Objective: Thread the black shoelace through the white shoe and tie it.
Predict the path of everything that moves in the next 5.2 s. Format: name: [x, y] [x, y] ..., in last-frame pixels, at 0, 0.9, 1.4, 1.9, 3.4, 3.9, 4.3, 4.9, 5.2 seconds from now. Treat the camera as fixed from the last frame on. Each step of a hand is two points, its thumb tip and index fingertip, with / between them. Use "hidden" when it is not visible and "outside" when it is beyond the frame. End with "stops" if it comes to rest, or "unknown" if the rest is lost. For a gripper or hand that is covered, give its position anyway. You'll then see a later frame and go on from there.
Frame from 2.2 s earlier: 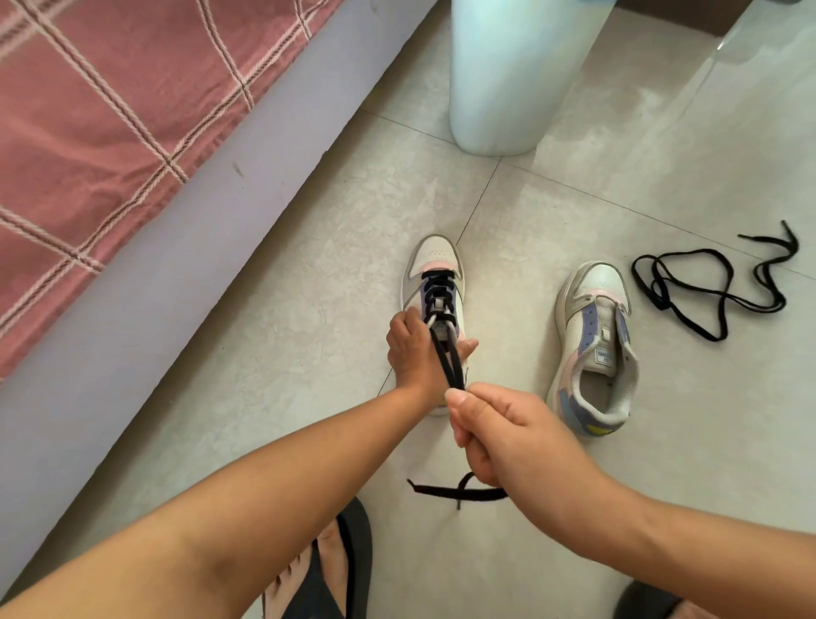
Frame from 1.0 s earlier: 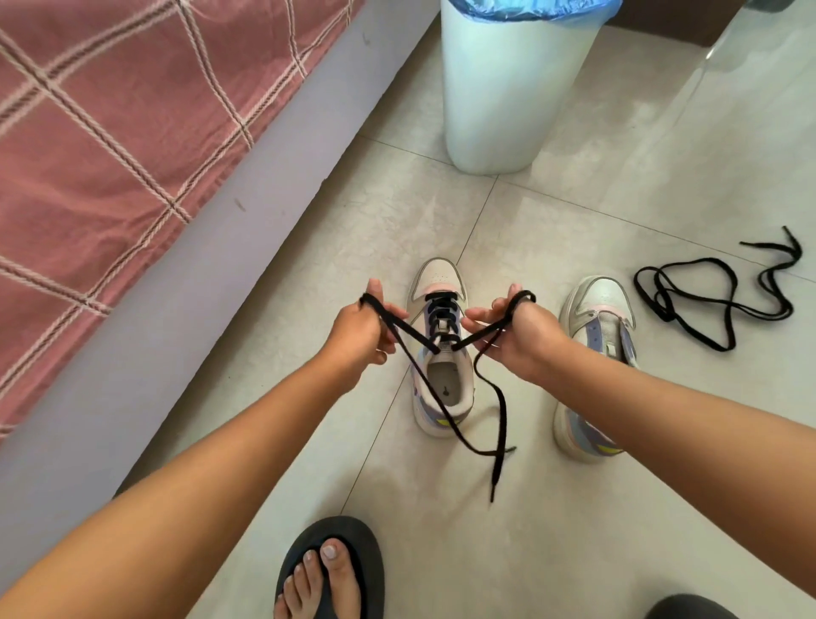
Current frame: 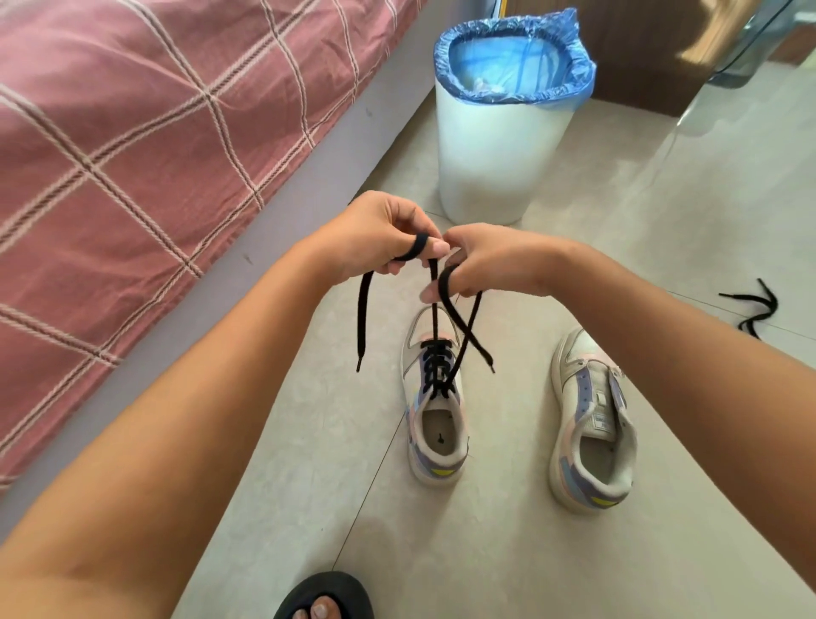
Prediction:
black shoelace: [439, 351] [437, 357] [436, 353] [439, 346] [438, 382] [439, 378] [438, 373] stops
left hand: [445, 252]/[440, 249] [402, 239]/[407, 232] [431, 229]/[431, 215] [428, 295]/[424, 300] [355, 373]/[355, 353] [430, 364]/[426, 387] [388, 339]/[397, 358] [392, 335]/[404, 353] [397, 344]/[409, 361]
right hand: [418, 300]/[426, 278] [472, 258]/[478, 256] [414, 257]/[409, 284] [439, 267]/[420, 289] [523, 345]/[535, 344] [451, 388]/[463, 395] [468, 340]/[465, 354] [470, 348]/[467, 353] [467, 343]/[458, 353]

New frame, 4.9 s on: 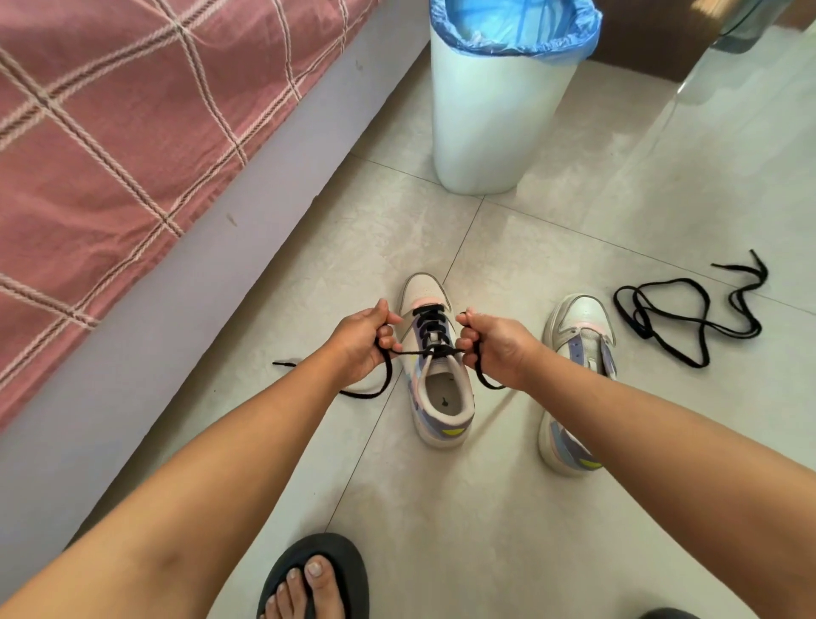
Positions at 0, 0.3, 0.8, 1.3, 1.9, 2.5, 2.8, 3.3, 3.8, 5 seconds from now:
white sneaker: [437, 361] [437, 361] [433, 359] [433, 353] [431, 355] [435, 338] [442, 339] [446, 356] [445, 377] [445, 377]
black shoelace: [435, 342] [432, 339] [429, 334] [424, 327] [419, 324] [424, 317] [435, 318] [446, 330] [435, 355] [433, 357]
left hand: [384, 303]/[397, 322] [390, 312]/[402, 329] [419, 326]/[416, 336] [396, 314]/[404, 321] [384, 344]/[380, 370] [412, 333]/[439, 325] [429, 329]/[450, 331] [443, 335]/[448, 326] [404, 337]/[405, 333] [392, 332]/[391, 335]
right hand: [464, 316]/[461, 321] [461, 312]/[452, 321] [443, 329]/[454, 340] [443, 306]/[438, 314] [425, 324]/[425, 331] [435, 322]/[433, 333] [457, 316]/[444, 320] [449, 327]/[456, 319] [452, 356]/[460, 357] [459, 368]/[465, 374]

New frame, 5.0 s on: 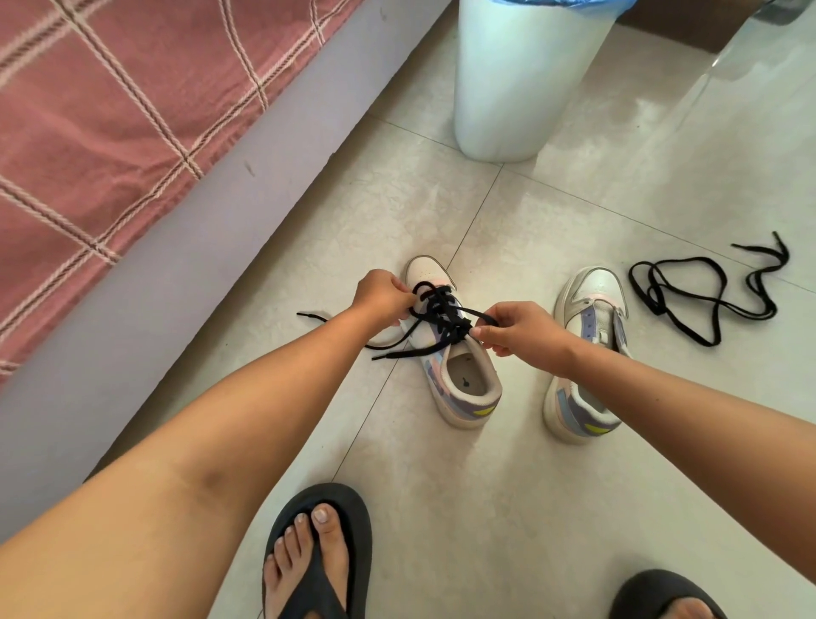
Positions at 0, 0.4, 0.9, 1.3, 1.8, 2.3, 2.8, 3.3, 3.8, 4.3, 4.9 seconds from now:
white sneaker: [451, 345] [451, 345] [451, 345] [451, 345] [451, 345] [451, 345] [451, 345] [451, 345] [451, 345] [451, 345] [463, 327]
black shoelace: [445, 319] [445, 321] [447, 315] [452, 307] [457, 314] [453, 316] [459, 318] [452, 308] [452, 307] [452, 308] [463, 315]
left hand: [404, 294]/[404, 296] [354, 289]/[360, 287] [374, 246]/[371, 244] [479, 206]/[466, 212] [448, 311]/[455, 305] [445, 346]/[435, 360] [458, 286]/[475, 287] [408, 275]/[407, 271] [386, 281]/[389, 289] [340, 308]/[359, 309] [464, 344]/[467, 298]
right hand: [471, 331]/[477, 336] [489, 346]/[502, 360] [503, 292]/[498, 293] [443, 289]/[445, 292] [460, 274]/[454, 297] [465, 299]/[459, 290] [476, 287]/[482, 278] [490, 314]/[504, 314] [500, 318]/[510, 320] [511, 324]/[525, 328] [478, 320]/[475, 304]

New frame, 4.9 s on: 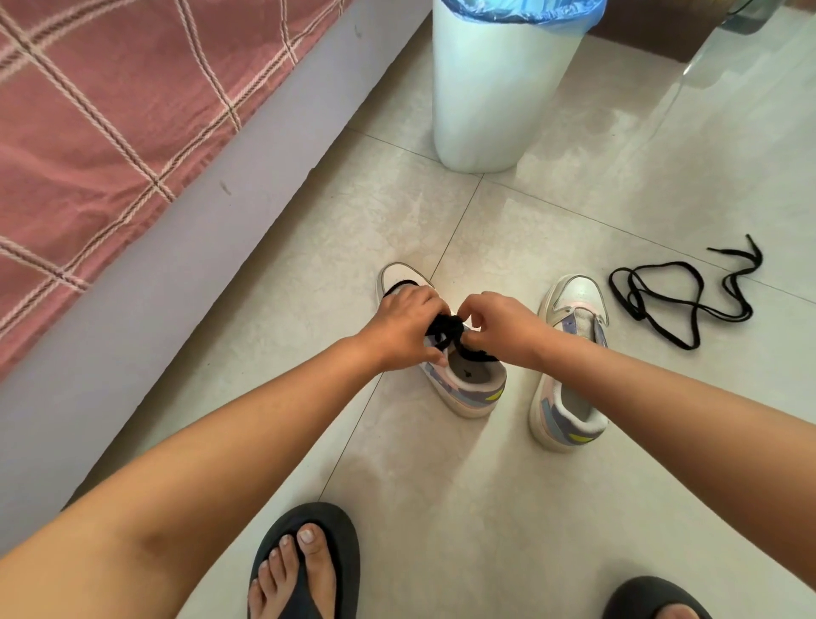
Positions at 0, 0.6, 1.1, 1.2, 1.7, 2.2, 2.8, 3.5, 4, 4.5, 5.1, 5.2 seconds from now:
black shoelace: [445, 328] [468, 344] [465, 352] [464, 354] [454, 343] [452, 344] [455, 326] [443, 336] [439, 339] [436, 334] stops
left hand: [447, 356]/[448, 310] [463, 330]/[465, 335] [460, 337]/[454, 337] [463, 334]/[452, 337] [453, 375]/[442, 355] [466, 379]/[459, 387] [481, 347]/[473, 372] [440, 384]/[445, 375] [434, 412]/[442, 390] [426, 321]/[425, 320] [444, 370]/[430, 369] [446, 367]/[428, 371]
right hand: [459, 332]/[457, 316] [484, 331]/[474, 334] [458, 334]/[462, 328] [455, 338]/[457, 326] [474, 353]/[470, 338] [468, 377]/[460, 373] [487, 368]/[484, 366] [464, 390]/[464, 375] [473, 364]/[456, 340] [465, 395]/[456, 391] [438, 352]/[451, 331] [443, 343]/[447, 325]

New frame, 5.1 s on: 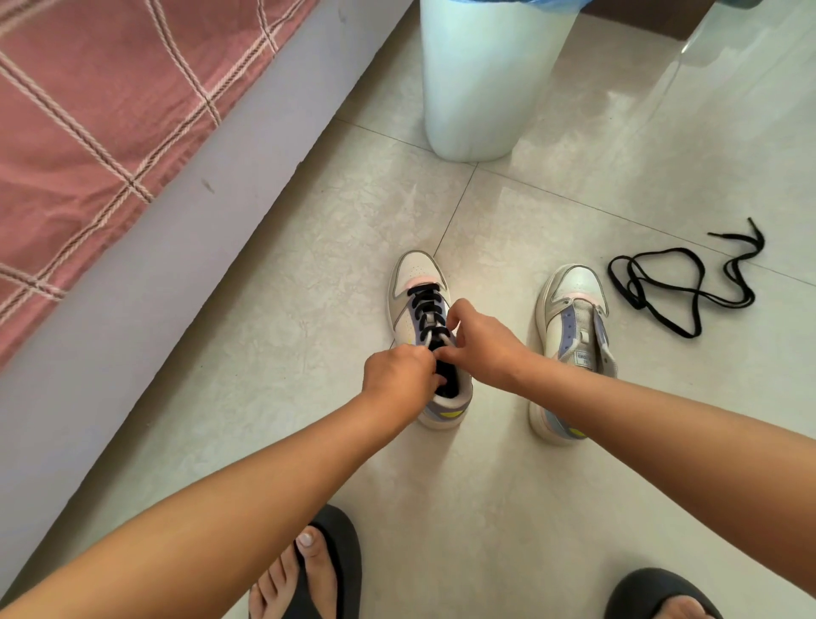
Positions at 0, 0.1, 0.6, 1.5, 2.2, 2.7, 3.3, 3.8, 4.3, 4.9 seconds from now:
white sneaker: [430, 340] [429, 338] [429, 340] [430, 342] [429, 343] [426, 341] [424, 343] [449, 275] [487, 256] [487, 256]
black shoelace: [432, 325] [433, 324] [432, 327] [430, 325] [432, 338] [427, 326] [459, 244] stops
white sneaker: [575, 351] [575, 351] [575, 351] [575, 351] [575, 351] [575, 351] [575, 351] [577, 355] [600, 362] [670, 351]
black shoelace: [687, 283] [687, 283] [687, 283] [687, 283] [687, 283] [687, 283] [687, 283] [687, 283] [687, 283] [742, 286]
left hand: [441, 366]/[428, 366] [443, 364]/[425, 368] [441, 365]/[410, 345] [416, 320]/[412, 326] [417, 312]/[420, 308] [423, 347]/[410, 329] [399, 363]/[409, 324] [442, 266]/[450, 238] [565, 366]/[581, 323] [667, 298]/[654, 281]
right hand: [434, 348]/[448, 327] [439, 339]/[444, 321] [437, 337]/[447, 325] [436, 314]/[440, 318] [439, 311]/[440, 311] [434, 342]/[444, 328] [453, 348]/[442, 320] [525, 332]/[514, 322] [687, 325]/[673, 309] [735, 308]/[731, 313]

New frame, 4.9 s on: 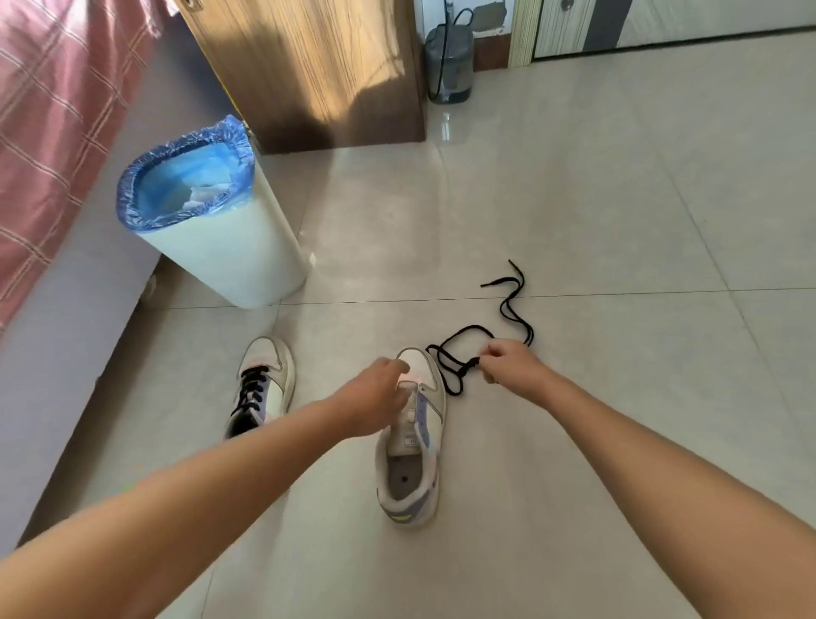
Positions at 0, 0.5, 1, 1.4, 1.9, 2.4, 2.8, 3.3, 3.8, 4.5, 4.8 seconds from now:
black shoelace: [485, 338] [421, 294] [600, 191] [550, 187] [404, 277] [413, 256] [421, 303] [343, 251] [331, 260] [372, 294] [372, 304]
left hand: [407, 385]/[407, 367] [417, 127]/[415, 186] [270, 86]/[279, 143] [182, 181]/[179, 195] [362, 152]/[358, 208] [194, 231]/[194, 225] [397, 177]/[409, 231] [252, 196]/[255, 230] [232, 223]/[240, 249] [271, 359]/[270, 364] [306, 334]/[317, 331]
right hand: [483, 360]/[477, 369] [444, 130]/[444, 157] outside [655, 111]/[699, 169] [415, 155]/[430, 198] [626, 145]/[652, 196] [412, 194]/[430, 229] [521, 263]/[531, 272] [637, 299]/[655, 331] [485, 296]/[482, 314] [423, 339]/[415, 355]

